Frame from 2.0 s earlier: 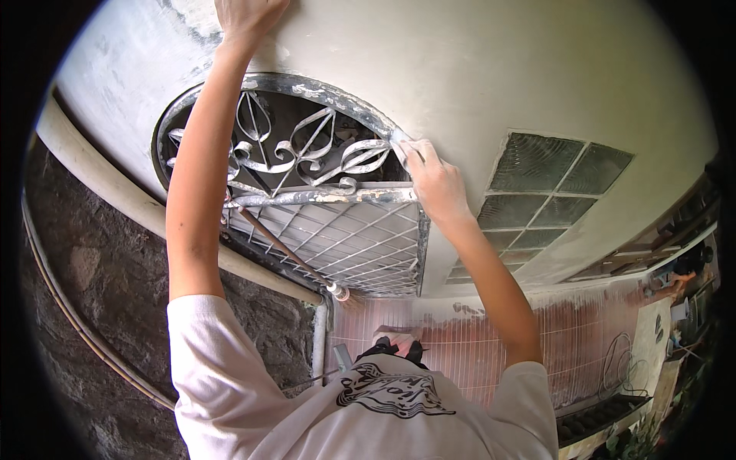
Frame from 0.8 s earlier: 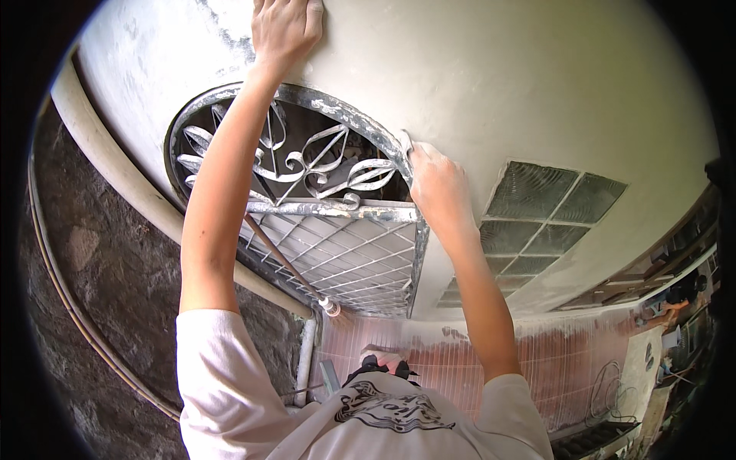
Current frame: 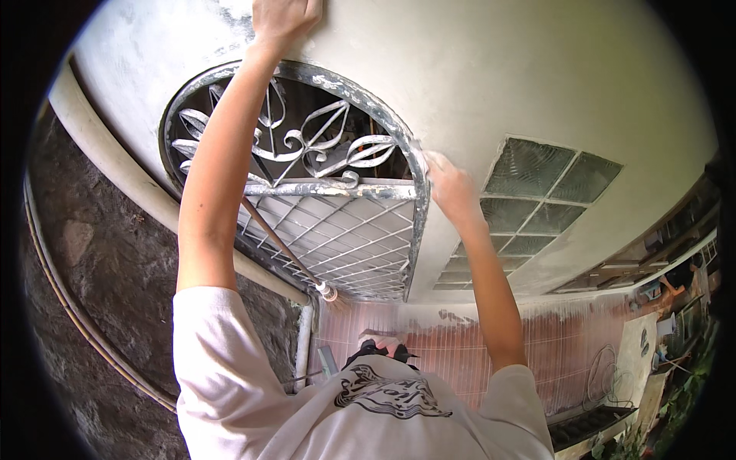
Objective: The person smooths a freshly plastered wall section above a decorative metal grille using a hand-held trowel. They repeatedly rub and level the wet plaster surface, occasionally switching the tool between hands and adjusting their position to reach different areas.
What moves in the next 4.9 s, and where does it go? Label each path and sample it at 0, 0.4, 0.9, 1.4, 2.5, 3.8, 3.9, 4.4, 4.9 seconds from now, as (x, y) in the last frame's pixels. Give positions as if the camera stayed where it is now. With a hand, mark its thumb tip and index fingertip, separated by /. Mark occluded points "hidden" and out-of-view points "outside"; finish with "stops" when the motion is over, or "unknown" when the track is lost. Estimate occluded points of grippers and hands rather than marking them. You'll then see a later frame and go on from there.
small gray sheet of sandpaper: (420, 154) (394, 107) (297, 62) (268, 61) (287, 209) (295, 159) (294, 162) (301, 154) (296, 155)
left hand: outside (231, 16)/outside (184, 62)/(183, 37) (148, 109)/(149, 88) (169, 199)/(177, 183) (300, 211)/(306, 200) (295, 210)/(301, 200) (286, 204)/(294, 195) (278, 211)/(285, 201)
right hand: (427, 170)/(425, 163) (412, 128)/(401, 119) (308, 66)/(307, 68) (285, 62)/(277, 61) (291, 218)/(302, 211) (297, 182)/(288, 158) (293, 186)/(287, 162) (296, 171)/(297, 154) (292, 178)/(294, 156)

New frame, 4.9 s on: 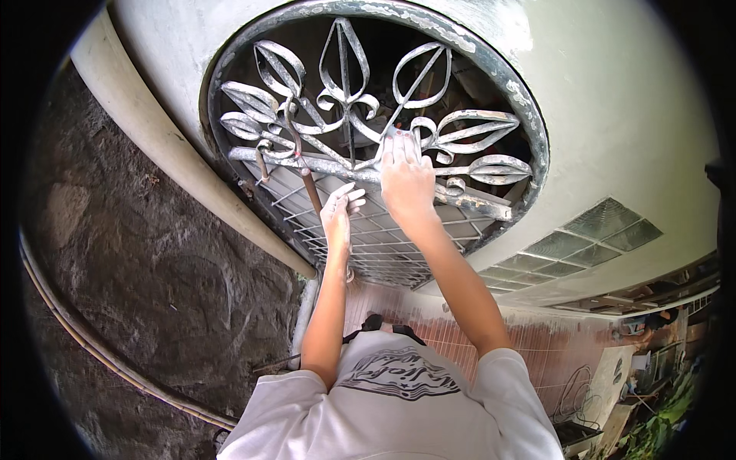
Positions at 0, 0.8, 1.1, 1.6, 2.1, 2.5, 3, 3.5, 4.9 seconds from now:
small gray sheet of sandpaper: (398, 140) (389, 136) (401, 138) (368, 127) (340, 212) (308, 186) (270, 92) (259, 118) (279, 55)
left hand: (342, 195)/(351, 184) (331, 248)/(337, 235) (338, 233)/(345, 220) (330, 229)/(340, 219) (321, 214)/(344, 204) (306, 184)/(302, 177) (273, 117)/(290, 93) (249, 138)/(254, 125) (273, 78)/(278, 54)
right hand: (388, 167)/(393, 141) (382, 153)/(388, 124) (395, 168)/(398, 140) (362, 153)/(366, 123) (344, 231)/(339, 219) (376, 251)/(368, 241) (391, 272)/(380, 265) (400, 273)/(385, 272) (405, 268)/(392, 268)

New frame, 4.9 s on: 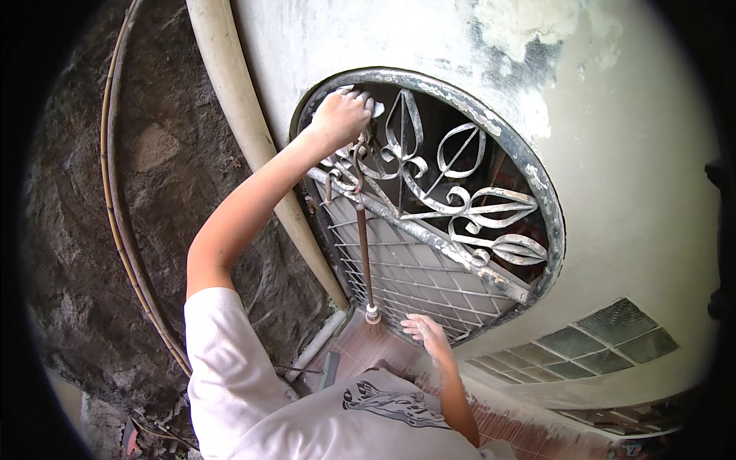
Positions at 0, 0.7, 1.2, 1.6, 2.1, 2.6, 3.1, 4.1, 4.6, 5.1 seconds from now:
small gray sheet of sandpaper: (363, 103) (349, 134) (336, 119) (337, 116) (331, 157) (394, 144) (392, 141) (382, 176) (391, 164) (364, 264)
left hand: (355, 121)/(364, 102) (341, 156)/(352, 124) (337, 151)/(348, 136) (342, 139)/(350, 128) (313, 170)/(339, 168) (385, 168)/(393, 133) (396, 149)/(384, 127) (368, 209)/(369, 163) (377, 193)/(391, 155) (361, 276)/(376, 261)
right hand: (418, 319)/(408, 316) (426, 315)/(416, 310) (429, 324)/(420, 318) (424, 323)/(415, 319) (423, 331)/(415, 327) (397, 320)/(391, 314) (393, 326)/(390, 318) (400, 326)/(398, 319) (399, 336)/(398, 329) (384, 326)/(382, 319)

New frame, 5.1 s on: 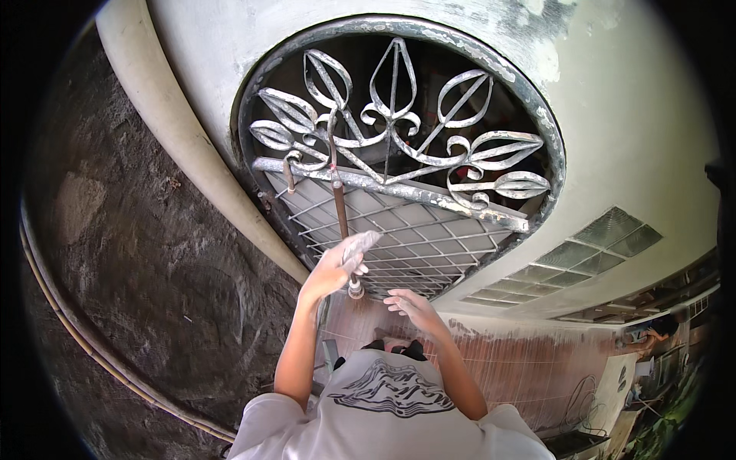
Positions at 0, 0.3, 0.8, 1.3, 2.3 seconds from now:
small gray sheet of sandpaper: (361, 245) (350, 300) (351, 232) (375, 138) (373, 175)
left hand: (364, 258)/(371, 237) (345, 306)/(344, 297) (314, 271)/(313, 266) (317, 282)/(322, 276) (340, 273)/(346, 267)
right hand: (397, 300)/(390, 293) (357, 311)/(342, 289) (356, 250)/(340, 228) (377, 154)/(375, 133) (364, 194)/(366, 186)

